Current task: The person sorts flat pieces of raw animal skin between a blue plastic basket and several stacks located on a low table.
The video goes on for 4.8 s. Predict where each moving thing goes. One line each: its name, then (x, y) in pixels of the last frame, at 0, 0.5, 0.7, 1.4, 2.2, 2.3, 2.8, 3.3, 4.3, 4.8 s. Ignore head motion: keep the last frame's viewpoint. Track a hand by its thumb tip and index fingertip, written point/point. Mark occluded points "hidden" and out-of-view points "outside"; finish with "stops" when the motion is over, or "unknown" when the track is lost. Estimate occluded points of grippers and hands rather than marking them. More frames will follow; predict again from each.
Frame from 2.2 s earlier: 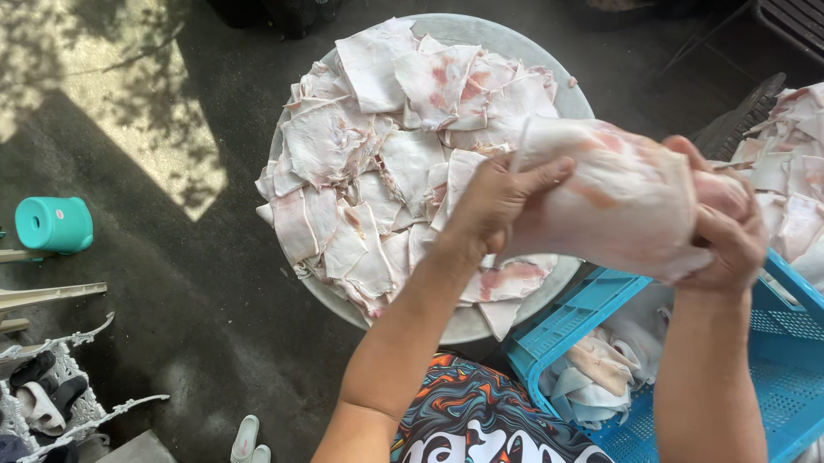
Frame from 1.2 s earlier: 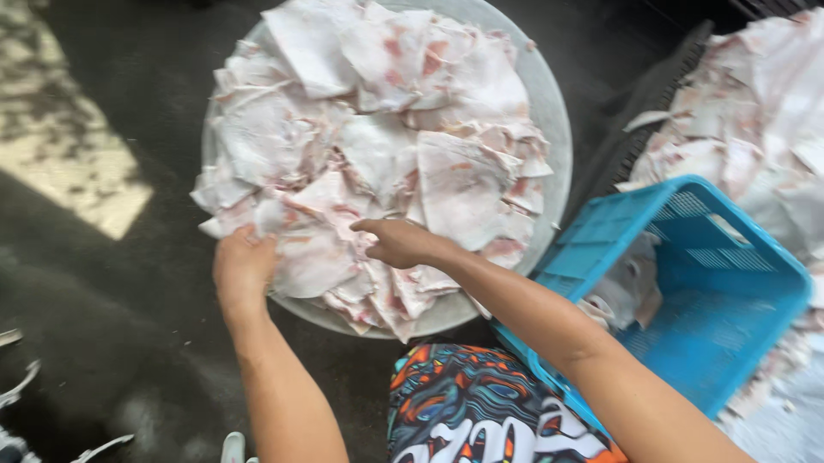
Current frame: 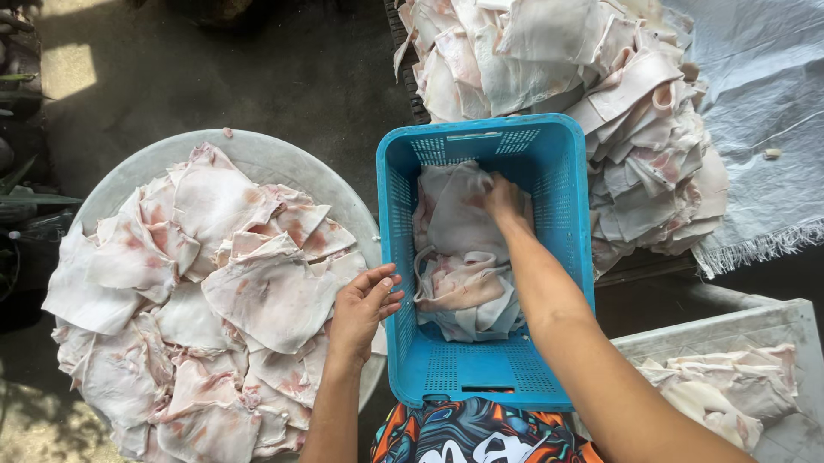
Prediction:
folded pale pink skin pieces: (463, 208) (444, 222) (431, 263) (436, 248) (459, 250) (441, 249) (251, 267) (181, 370) stops
broad white skin pieces: hidden hidden hidden hidden hidden hidden hidden hidden (436, 206) (445, 239)
left hand: (389, 282)/(393, 269) (451, 247)/(450, 236) (437, 258)/(443, 254) (424, 277)/(422, 265) (385, 310)/(366, 275) (350, 321)/(340, 277) (47, 413)/(65, 374) (39, 426)/(30, 418) (421, 237)/(412, 223) (469, 224)/(470, 218)
right hand: (480, 181)/(484, 178) (469, 202)/(457, 212) (483, 216)/(504, 214) (467, 240)/(485, 241) (470, 257)/(451, 268) (461, 258)/(454, 274) (193, 284)/(201, 302) (86, 375)/(74, 353) (438, 198)/(442, 191) (484, 186)/(475, 185)

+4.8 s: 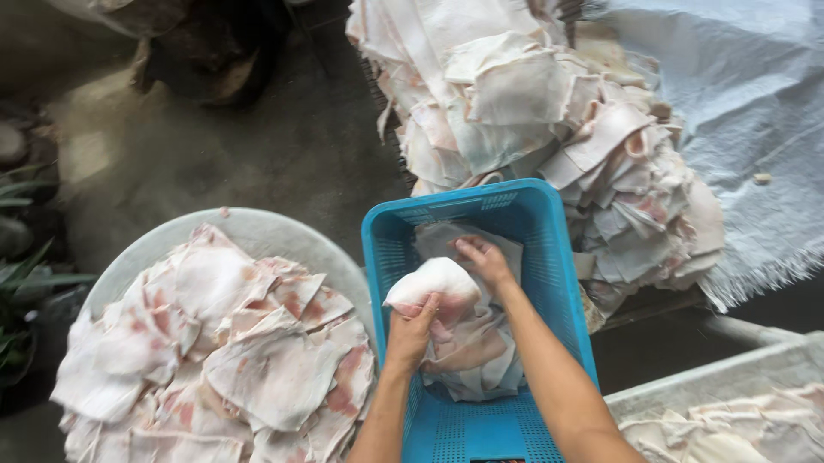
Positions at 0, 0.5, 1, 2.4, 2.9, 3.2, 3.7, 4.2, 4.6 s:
broad white skin pieces: (434, 291) (392, 299) (472, 233) (118, 405) (156, 416) stops
square skin pieces with red stripes: hidden hidden hidden hidden hidden (395, 282) (458, 244) (426, 285) (392, 329)
left hand: (440, 298)/(443, 289) (374, 322)/(382, 307) (356, 312)/(399, 298) outside outside (141, 390)/(145, 367) (368, 312)/(371, 296) (398, 291)/(395, 279) (389, 329)/(393, 314)
right hand: (461, 248)/(455, 244) (442, 262)/(452, 254) (478, 301)/(471, 282) outside (153, 387)/(149, 368) (387, 278)/(389, 273) (475, 257)/(489, 252) (457, 297)/(435, 272) (451, 261)/(457, 249)

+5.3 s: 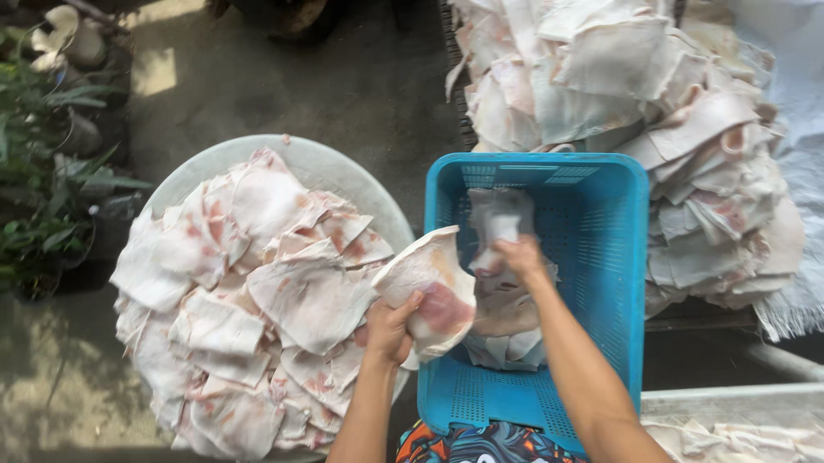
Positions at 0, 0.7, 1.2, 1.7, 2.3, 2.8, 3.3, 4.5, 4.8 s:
square skin pieces with red stripes: (429, 293) (446, 294) (239, 347) (227, 430) (249, 401) stops
white skin pieces with tan streak: hidden hidden hidden (493, 224) (493, 224) (490, 220) (493, 261) (516, 247) (536, 275)
left hand: (421, 294)/(423, 279) (408, 301)/(417, 277) (74, 413)/(136, 366) (171, 447)/(167, 446) (316, 330)/(328, 312) (445, 276)/(448, 265) (472, 250)/(477, 236) (465, 309)/(472, 292) (464, 295)/(460, 271)
right hand: (495, 243)/(496, 240) (405, 335)/(406, 262) (226, 375)/(216, 313) (232, 442)/(199, 409) (507, 232)/(513, 225) (501, 233)/(510, 220) (516, 254)/(504, 245) (525, 227)/(527, 214) (581, 277)/(564, 246)

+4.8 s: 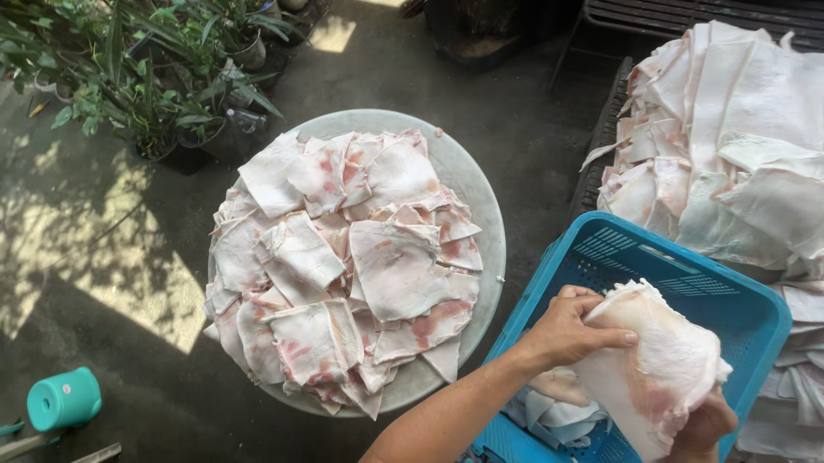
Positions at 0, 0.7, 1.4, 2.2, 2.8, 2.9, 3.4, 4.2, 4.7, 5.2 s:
white skin pieces with tan streak: (650, 363) (554, 248) (298, 148) stops
tan-pink skin strip: (564, 386) (564, 386) (564, 386) (564, 386) (548, 353) (551, 349) (597, 312) (711, 343) outside outside
left hand: (632, 339)/(624, 318) (482, 226)/(489, 188) (295, 194)/(292, 182) (622, 299)/(625, 285) (573, 346)/(574, 313) (577, 374)/(588, 329) (624, 335)/(627, 322) (758, 368)/(734, 342) outside outside
right hand: (706, 386)/(688, 351) (531, 260)/(569, 180) (310, 190)/(303, 160) (612, 312)/(603, 295) (559, 362)/(563, 351) (572, 369)/(573, 365) (566, 348)/(574, 322) (682, 393)/(732, 336) outside outside

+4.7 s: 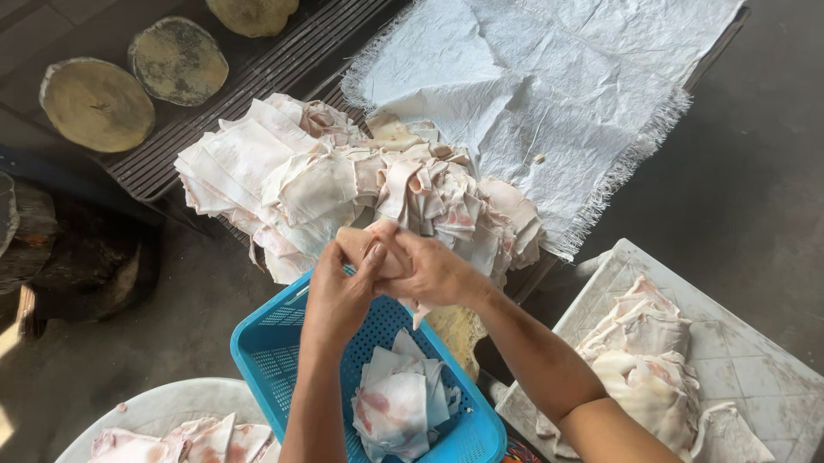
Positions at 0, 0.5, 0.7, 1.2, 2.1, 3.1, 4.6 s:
tan-pink skin strip: (376, 251) (402, 190) (397, 198) (360, 229) hidden hidden hidden
skin pieces with large red patch: (390, 405) (390, 405) (390, 405) (384, 406) (322, 404) (345, 368) outside
left hand: (382, 245)/(370, 245) (401, 210)/(384, 204) (371, 228)/(361, 228) (312, 340)/(309, 333) (317, 416)/(315, 408) (287, 433)/(293, 415) outside
right hand: (373, 289)/(370, 231) (403, 219)/(409, 198) (411, 215)/(417, 191) (375, 382)/(385, 365) (305, 399)/(299, 389) (388, 427)/(382, 420) outside

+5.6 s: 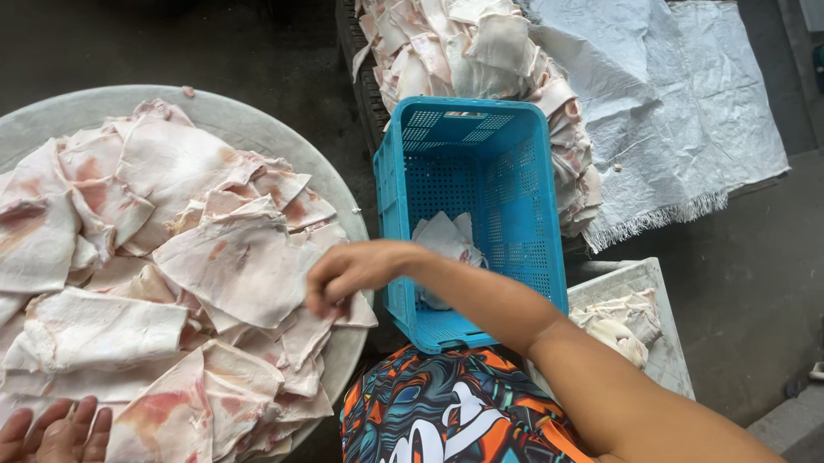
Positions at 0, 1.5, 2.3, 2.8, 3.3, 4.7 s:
narrow pale skin strip: hidden (455, 210) (510, 196) (554, 167) (627, 111) hidden
left hand: (57, 440)/(24, 434) (463, 223)/(445, 207) (502, 204)/(487, 181) (592, 192)/(562, 141) (566, 151)/(530, 124) (469, 204)/(456, 188)
right hand: (332, 302)/(319, 312) (445, 255)/(435, 244) (541, 208)/(529, 194) (547, 182)/(542, 163) (614, 111)/(617, 104) (455, 236)/(454, 235)

